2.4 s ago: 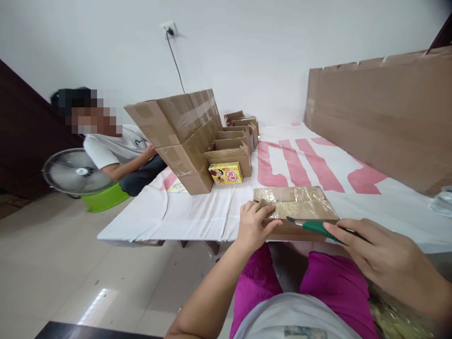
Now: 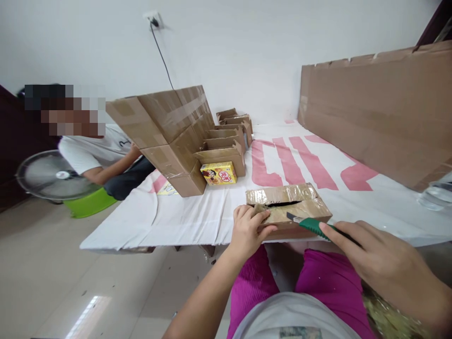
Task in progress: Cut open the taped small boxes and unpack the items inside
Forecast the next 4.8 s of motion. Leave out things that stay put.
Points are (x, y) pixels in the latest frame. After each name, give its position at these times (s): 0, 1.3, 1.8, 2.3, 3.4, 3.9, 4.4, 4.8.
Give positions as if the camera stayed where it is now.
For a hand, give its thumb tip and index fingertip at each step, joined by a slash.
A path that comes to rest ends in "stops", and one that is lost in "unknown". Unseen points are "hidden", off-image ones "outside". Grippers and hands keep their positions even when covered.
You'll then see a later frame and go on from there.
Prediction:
green utility knife: (318, 227) (320, 216) (315, 217) (321, 220) (321, 220) (318, 223) (311, 221) (306, 219)
right hand: (353, 241)/(323, 227) (346, 216)/(325, 213) (342, 218)/(320, 213) (351, 221)/(326, 218) (332, 225)/(318, 209) (348, 231)/(321, 220) (342, 232)/(315, 221) (331, 229)/(311, 220)

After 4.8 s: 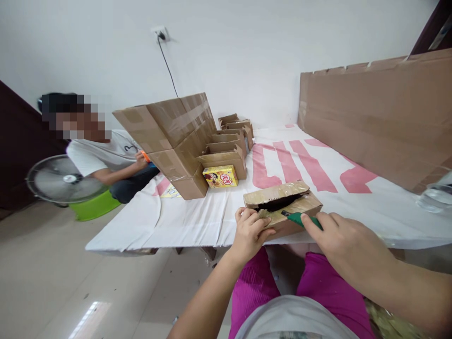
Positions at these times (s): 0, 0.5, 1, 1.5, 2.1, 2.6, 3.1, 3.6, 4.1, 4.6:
green utility knife: (304, 219) (313, 219) (350, 212) (337, 222) (340, 222) stops
left hand: (276, 230)/(271, 222) (276, 228)/(270, 221) (275, 230)/(270, 220) (274, 228)/(269, 217) (274, 234)/(271, 226) (276, 237)/(272, 229) (276, 239)/(272, 231) (273, 232)/(272, 224) (273, 231)/(271, 223) (272, 228)/(270, 220)
right hand: (327, 228)/(308, 220) (324, 225)/(312, 211) (348, 216)/(351, 208) (332, 208)/(333, 200) (294, 200)/(296, 205) (291, 210)/(292, 214) (322, 192)/(322, 195) (381, 233)/(379, 235) (382, 239)/(379, 233) (374, 239)/(376, 236)

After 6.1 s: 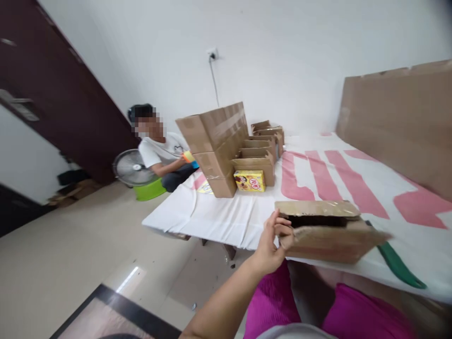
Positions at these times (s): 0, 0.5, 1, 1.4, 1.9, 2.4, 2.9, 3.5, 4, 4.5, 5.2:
small taped cardboard box: (326, 232) (321, 242) (315, 238) (315, 237) (310, 235) (311, 230) (311, 230) (314, 233) stops
left hand: (292, 241)/(286, 214) (299, 255)/(300, 254) (297, 252)/(300, 251) (296, 252)/(300, 250) (296, 253)/(299, 249) (296, 251)/(298, 244) (298, 257)/(300, 245) (298, 260)/(299, 247) (298, 260)/(300, 248) (293, 262)/(266, 209) (293, 258)/(272, 210)

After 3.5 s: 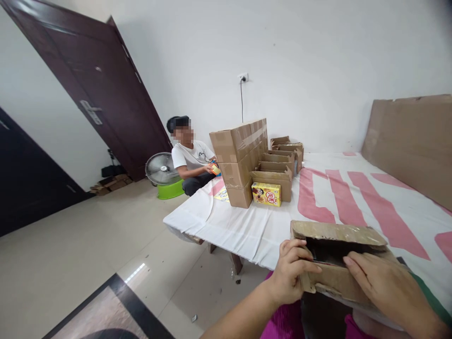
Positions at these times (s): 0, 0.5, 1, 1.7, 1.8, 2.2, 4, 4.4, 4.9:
small taped cardboard box: (338, 260) (338, 262) (339, 263) (340, 261) (340, 261) (342, 265) (271, 215) (264, 208) (265, 208)
red snack bag: hidden (326, 263) (329, 265) hidden hidden hidden (354, 255) (358, 256) (341, 256)
left hand: (319, 287)/(320, 272) (319, 287)/(321, 274) (311, 289)/(284, 226) (311, 285)/(289, 227) (313, 287)/(290, 226) (314, 290)/(290, 226) (257, 227)/(249, 206) (255, 227)/(243, 219) (323, 242)/(319, 233)
right hand: (346, 262)/(347, 267) (343, 267)/(336, 269) (348, 268)/(339, 271) (341, 260)/(333, 267) (341, 261)/(336, 269) (341, 265)/(340, 274) (355, 272)/(365, 258) (359, 271)/(380, 258) (364, 276)/(375, 256)

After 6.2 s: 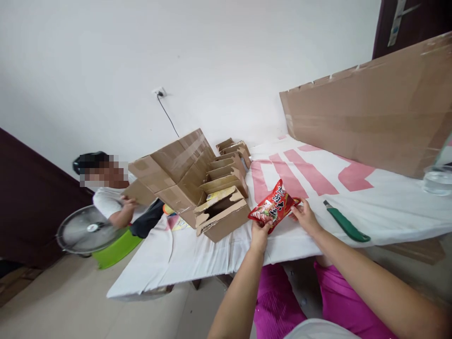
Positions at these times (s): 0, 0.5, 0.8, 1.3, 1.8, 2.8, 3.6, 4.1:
small taped cardboard box: (223, 216) (223, 216) (223, 216) (223, 216) (223, 216) (223, 206) (227, 197) (225, 189)
red snack bag: (274, 207) (269, 179) (271, 180) (244, 231) (238, 228) (226, 222) (229, 211) (226, 201)
left hand: (273, 220)/(263, 209) (270, 187)/(261, 182) (272, 189)/(263, 184) (236, 241)/(231, 236) unknown
right hand: (290, 206)/(295, 199) (284, 175)/(284, 176) (287, 178)/(288, 175) (286, 208)/(284, 207) (286, 210)/(283, 210) (285, 213)/(283, 216) stops

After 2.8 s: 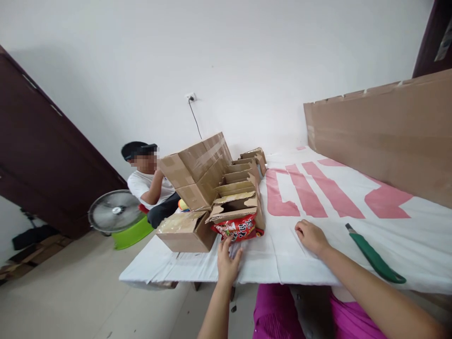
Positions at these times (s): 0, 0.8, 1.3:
small taped cardboard box: (236, 211) (240, 202) (239, 194)
red snack bag: (237, 228) (241, 217) (238, 206)
left hand: (240, 247)/(233, 236) (251, 226)/(239, 212) (247, 215)/(236, 202)

